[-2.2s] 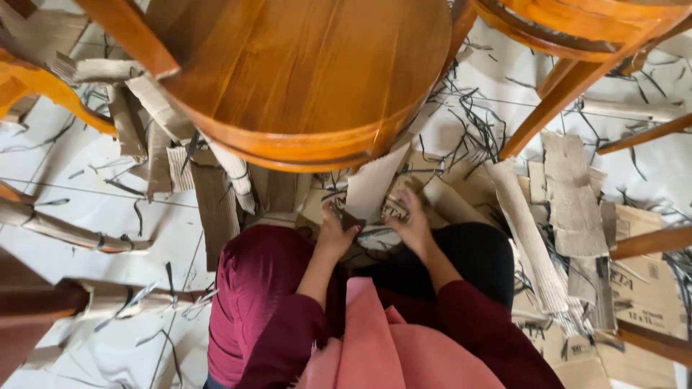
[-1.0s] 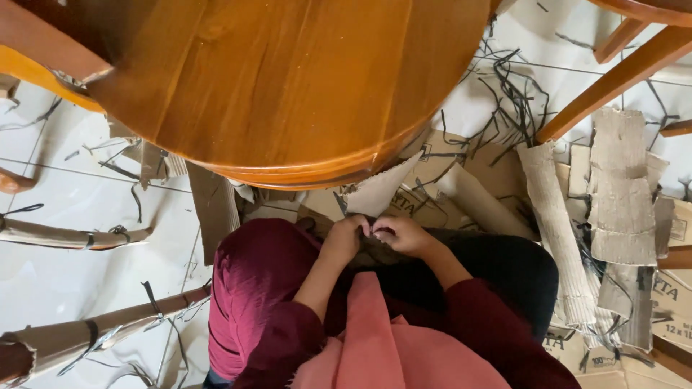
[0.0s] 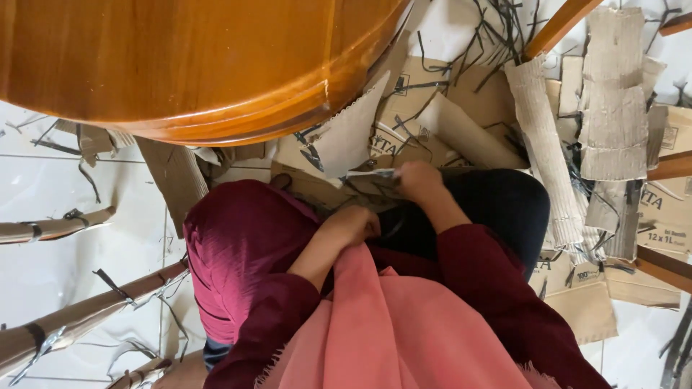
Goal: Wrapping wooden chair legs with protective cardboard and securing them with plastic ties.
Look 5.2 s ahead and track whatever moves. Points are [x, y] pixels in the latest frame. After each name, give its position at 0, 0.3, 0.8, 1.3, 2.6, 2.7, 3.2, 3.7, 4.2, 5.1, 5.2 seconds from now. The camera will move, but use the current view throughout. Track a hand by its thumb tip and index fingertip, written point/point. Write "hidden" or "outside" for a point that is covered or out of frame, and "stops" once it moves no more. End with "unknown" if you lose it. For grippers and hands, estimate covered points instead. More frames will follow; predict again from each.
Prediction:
corrugated cardboard sheet: [349, 132] [349, 132] [349, 132] [349, 132] [349, 132] [349, 132] [349, 132] [349, 132] [340, 135] stops
dark plastic tie: [381, 194] [373, 199] [369, 191] [367, 195] [334, 187] [337, 178] [364, 151] [347, 142] [331, 128] [293, 133] [291, 135]
left hand: [371, 234]/[378, 234] [369, 236]/[374, 235] [356, 220]/[351, 208] [359, 204]/[365, 190] [328, 254]/[325, 255] [328, 250]/[326, 249] [326, 222]/[324, 215] [322, 177]/[312, 169] [312, 138]/[313, 136] [315, 119]/[300, 119] [312, 120]/[300, 127]
right hand: [396, 183]/[402, 179] [387, 172]/[390, 178] [393, 161]/[394, 156] [375, 182]/[375, 180] [364, 169]/[356, 162] [374, 157]/[367, 147] [418, 116]/[415, 104] [391, 100]/[390, 82] [345, 117]/[339, 97] [337, 114]/[355, 74] [336, 112]/[369, 92]

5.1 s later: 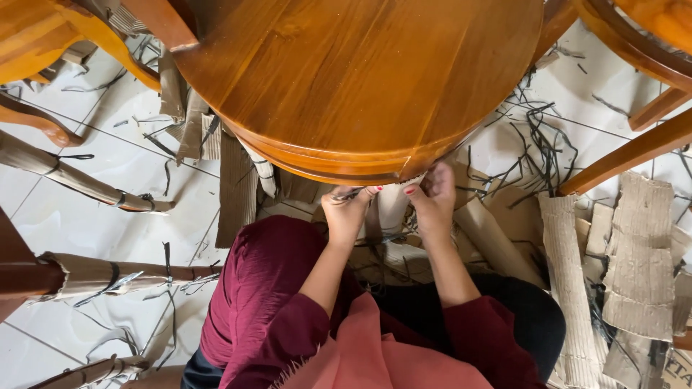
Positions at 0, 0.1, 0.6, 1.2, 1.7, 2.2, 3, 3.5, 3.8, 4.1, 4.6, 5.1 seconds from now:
corrugated cardboard sheet: [391, 203] [391, 203] [395, 191] [409, 189] stops
dark plastic tie: [362, 192] [361, 193] [368, 196] [379, 201] [399, 209] [399, 220] [395, 215] [415, 205] [414, 205] [403, 207] [397, 204] [397, 207]
left hand: [383, 186]/[371, 183] [382, 187]/[371, 189] [377, 193]/[360, 199] [378, 211]/[367, 201] [392, 203]/[397, 209] [407, 208]/[410, 206] [406, 206]/[412, 208] [404, 206]/[411, 205] [404, 206]/[411, 207] [403, 203]/[410, 205] [396, 207]/[392, 199] [392, 214]/[393, 211]
right hand: [403, 188]/[423, 163] [403, 186]/[431, 179] [383, 194]/[379, 189] [390, 200]/[379, 201] [405, 218]/[407, 205] [365, 249]/[370, 247] [421, 209]/[413, 211] [432, 224]/[433, 235] [437, 221]/[442, 213] [415, 212]/[410, 208] [412, 205]/[405, 207] [408, 213]/[402, 214]

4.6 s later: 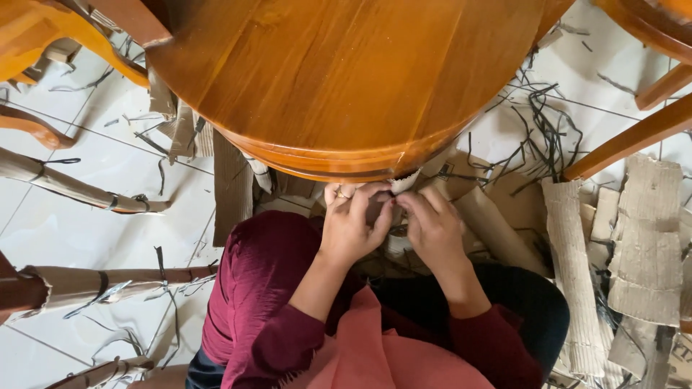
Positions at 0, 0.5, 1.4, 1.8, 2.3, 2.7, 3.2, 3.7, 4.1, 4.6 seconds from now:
left hand: [389, 200]/[384, 192] [387, 206]/[388, 203] [366, 183]/[358, 188] [361, 183]/[355, 184] [391, 198]/[387, 194] [389, 197]/[392, 206] [391, 193]/[394, 194] [390, 197]/[395, 201] [390, 199]/[393, 201] [391, 195]/[385, 189]
right hand: [406, 197]/[399, 200] [402, 206]/[396, 207] [417, 204]/[419, 214] [410, 194]/[409, 199] [406, 193]/[406, 201] [405, 193]/[407, 201] [406, 219]/[409, 225] [390, 213]/[390, 211] [401, 198]/[397, 193] [406, 198]/[392, 193]

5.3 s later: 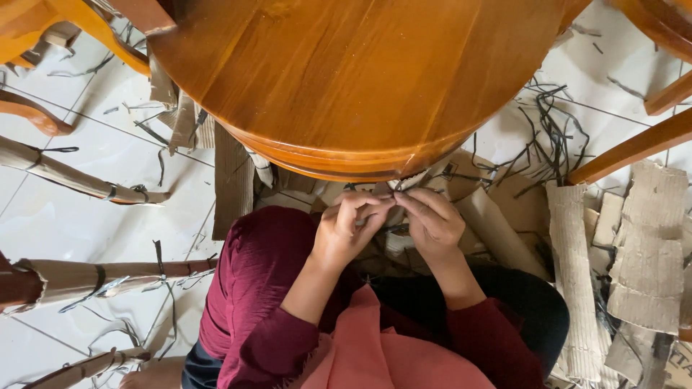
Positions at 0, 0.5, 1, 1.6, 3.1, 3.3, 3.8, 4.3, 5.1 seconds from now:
dark plastic tie: hidden hidden hidden [391, 228] [423, 236] [397, 227] [390, 213] [371, 212] [398, 232]
left hand: [385, 202]/[378, 195] [391, 202]/[369, 186] [385, 186]/[365, 176] [382, 230]/[376, 224] [396, 258]/[402, 249] [374, 234]/[377, 221] [367, 189]/[358, 175] [347, 209]/[357, 208] [393, 225]/[406, 223]
right hand: [412, 196]/[396, 191] [398, 201]/[398, 204] [401, 199]/[402, 200] [453, 211]/[455, 195] [457, 187]/[454, 189] [433, 190]/[431, 187] [422, 180]/[418, 191] [424, 186]/[425, 200] [399, 245]/[387, 240]

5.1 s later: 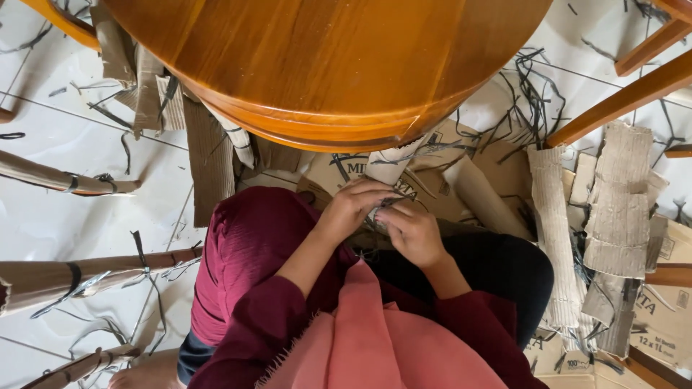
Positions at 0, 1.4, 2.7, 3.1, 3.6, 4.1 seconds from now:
dark plastic tie: [385, 203] [375, 198] [370, 196] [365, 186] [380, 205] [376, 204]
left hand: [379, 197]/[393, 193] [371, 197]/[372, 196] [332, 182]/[341, 174] [369, 185]/[368, 183] [378, 188]/[372, 196] [379, 193]/[382, 189]
right hand: [387, 216]/[375, 212] [382, 202]/[374, 203] [395, 186]/[389, 194] [392, 190]/[388, 199] [392, 200]/[390, 209] [379, 201]/[377, 203]

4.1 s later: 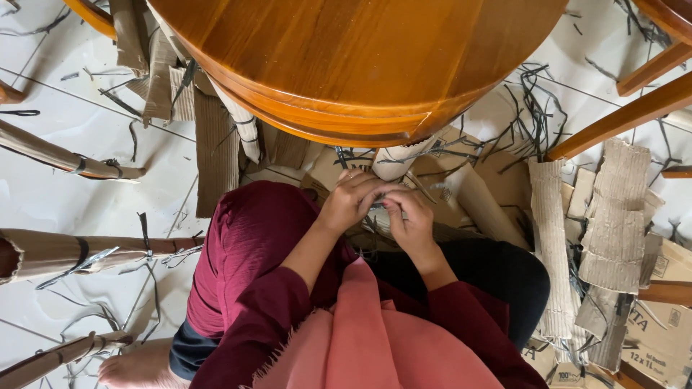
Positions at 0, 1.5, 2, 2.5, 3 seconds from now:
dark plastic tie: [381, 199] [384, 185] [379, 185] [388, 185] [387, 194]
left hand: [383, 188]/[386, 185] [378, 194]/[373, 177] [375, 181]/[375, 178] [365, 183]/[361, 183] [406, 236]/[412, 228]
right hand: [384, 196]/[382, 197] [390, 185]/[388, 182] [385, 190]/[384, 184] [406, 201]/[403, 198] [425, 204]/[422, 201]

